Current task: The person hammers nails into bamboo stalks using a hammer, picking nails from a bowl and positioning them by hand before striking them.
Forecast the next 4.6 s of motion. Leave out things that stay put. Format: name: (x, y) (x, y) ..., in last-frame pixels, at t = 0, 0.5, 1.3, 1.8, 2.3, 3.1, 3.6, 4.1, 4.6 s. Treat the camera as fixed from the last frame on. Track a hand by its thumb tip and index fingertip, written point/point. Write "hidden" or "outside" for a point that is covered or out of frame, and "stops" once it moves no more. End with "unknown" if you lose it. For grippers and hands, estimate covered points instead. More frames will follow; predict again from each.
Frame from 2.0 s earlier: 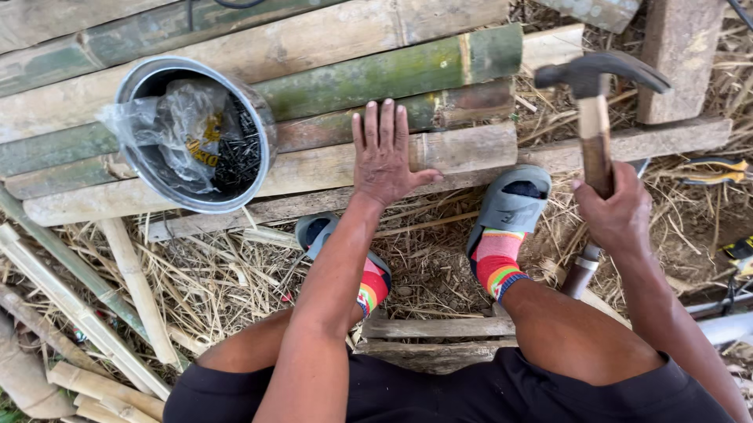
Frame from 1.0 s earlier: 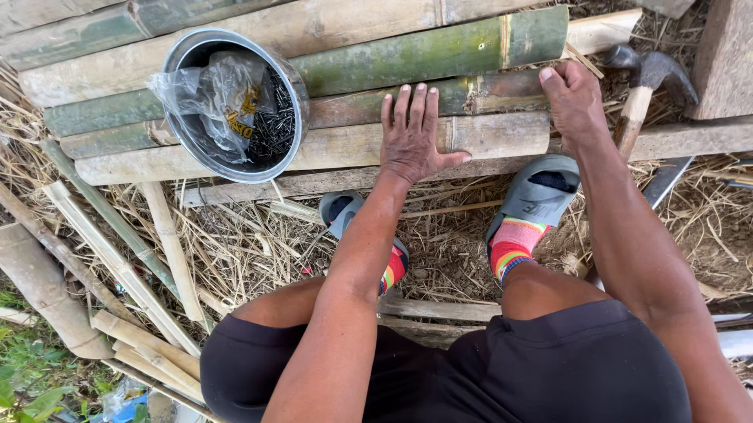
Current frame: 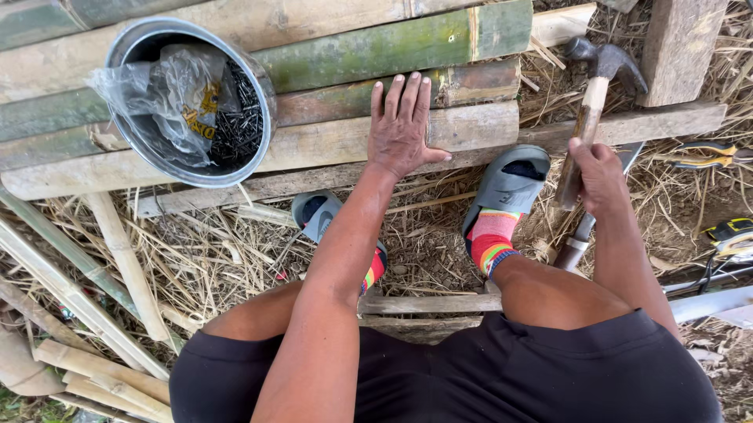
claw hammer with wooden handle: (593, 103) (590, 114) (503, 123) (499, 116) (499, 108) (492, 107) (499, 115) (490, 118) (497, 120)
left hand: (451, 165)/(426, 79) (446, 166)/(424, 83) (447, 161)/(425, 80) (446, 159)/(422, 78) (444, 156)/(421, 72) (213, 67)/(225, 55) (228, 83)/(220, 69) (193, 51)/(196, 45) outside
right hand: (573, 143)/(576, 151) (570, 179)/(592, 167) (518, 168)/(541, 149) (515, 149)/(536, 139) (506, 154)/(526, 137) (497, 169)/(509, 160) (498, 169)/(510, 168) (491, 171)/(502, 169) (497, 170)/(509, 168)

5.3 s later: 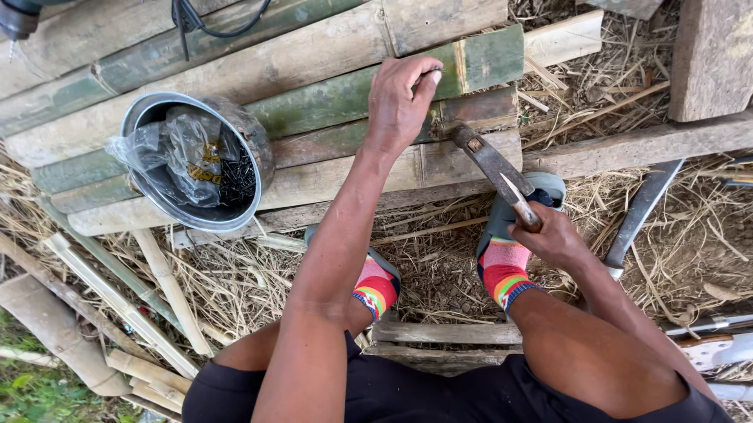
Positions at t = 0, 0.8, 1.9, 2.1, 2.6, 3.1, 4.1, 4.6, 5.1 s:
claw hammer with wooden handle: (507, 182) (509, 180) (643, 76) (593, 65) (531, 118) (493, 132) (497, 114) (511, 102) (509, 104)
left hand: (436, 76)/(436, 69) (443, 140)/(402, 70) (448, 156)/(407, 82) (450, 154)/(407, 79) (451, 158)/(409, 89) (451, 161)/(408, 87) (440, 143)/(406, 71) (229, 148)/(228, 147) (209, 137)/(211, 141)
right hand: (510, 231)/(527, 232) (513, 233)/(528, 234) (621, 116)/(646, 125) (613, 121)/(650, 136) (541, 188)/(569, 182) (515, 186)/(539, 173) (508, 170)/(531, 152) (509, 166)/(525, 165) (506, 166)/(522, 164)

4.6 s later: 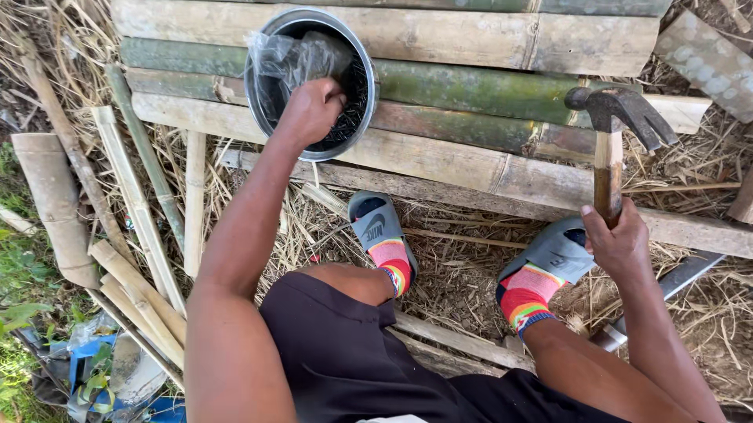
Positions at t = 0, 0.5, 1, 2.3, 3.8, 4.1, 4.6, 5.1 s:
claw hammer with wooden handle: (608, 150) (603, 152) (595, 155) (596, 156) (698, 108) outside (709, 144) (621, 144)
small dark nail: hidden (331, 99) hidden (564, 50) hidden hidden hidden hidden
left hand: (344, 101)/(340, 101) (328, 86)/(326, 91) (408, 48)/(411, 50) (561, 54)/(566, 49) (510, 136)/(513, 40) (511, 137)/(513, 41) (511, 137)/(516, 42) (513, 136)/(493, 98)
right hand: (586, 206)/(598, 211) (582, 206)/(594, 210) (580, 208)/(592, 214) (585, 208)/(596, 210) (682, 137)/(699, 151) (710, 117)/(732, 142) (672, 197)/(698, 194) (599, 169)/(627, 167)

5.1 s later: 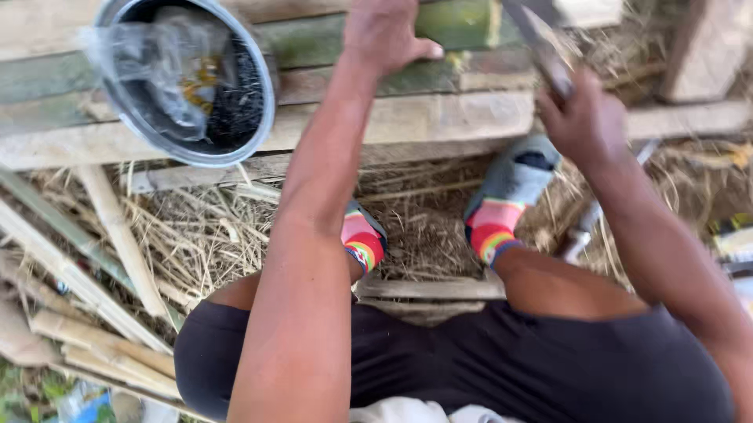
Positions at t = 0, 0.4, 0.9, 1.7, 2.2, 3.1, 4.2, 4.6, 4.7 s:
claw hammer with wooden handle: (544, 49) (547, 44) (554, 7) (553, 21) (563, 19) (541, 40) (536, 24) outside outside
left hand: (434, 68)/(403, 29) (433, 63)/outside (316, 22)/(299, 19) (214, 75)/(213, 65) (233, 69)/(237, 52) outside outside outside outside
right hand: (528, 83)/(554, 73) (535, 98)/(567, 81) (536, 90)/(551, 95) (534, 93)/(543, 97) (541, 89)/(547, 94) (528, 103)/(538, 114) (541, 97)/(557, 99) (546, 7)/(581, 0) outside

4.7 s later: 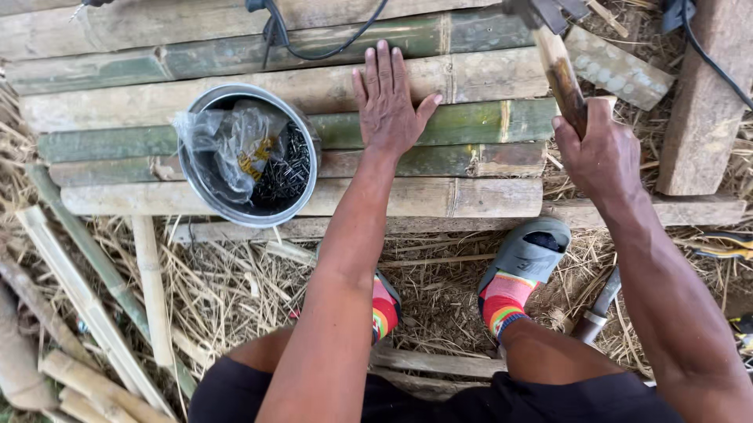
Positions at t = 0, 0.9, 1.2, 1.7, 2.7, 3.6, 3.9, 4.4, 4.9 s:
claw hammer with wooden handle: (555, 59) (540, 68) (529, 123) (532, 142) outside outside (613, 119) (517, 132) (510, 134)
left hand: (439, 95)/(390, 48) (435, 101)/(390, 57) (435, 103)/(390, 57) (436, 106)/(394, 59) (419, 119)/(410, 127) unknown
right hand: (554, 121)/(585, 117) (549, 136)/(572, 132) (538, 168)/(564, 160) (536, 173)/(560, 167) outside outside (635, 191)/(654, 201) (529, 174)/(526, 183) (526, 171)/(527, 186)

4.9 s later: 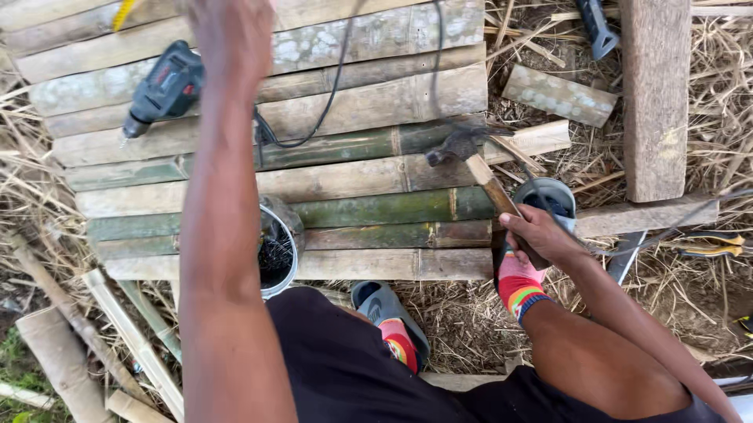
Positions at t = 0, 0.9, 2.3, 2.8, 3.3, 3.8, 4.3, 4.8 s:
claw hammer with wooden handle: (486, 180) (489, 181) (484, 206) (484, 206) (484, 206) (481, 189) (502, 178) (495, 172)
metal bowl of nails with plastic bag: (271, 249) (271, 249) (271, 249) (271, 249) (271, 249) (271, 249) (262, 222) (322, 68)
blue corded electric drill: (171, 85) (171, 85) outside outside hidden hidden hidden hidden
left hand: (276, 35)/outside (239, 81)/(229, 91) (550, 237)/(574, 186) (523, 188)/(519, 188) (412, 131)/(397, 132) (201, 280)/(185, 288) (258, 249)/(256, 238) (291, 91)/(289, 94)
right hand: (501, 216)/(506, 226) (508, 255)/(521, 246) outside (733, 221)/outside (591, 214)/(592, 204) (479, 232)/(503, 214) (509, 214)/(518, 204) (510, 231)/(503, 214)

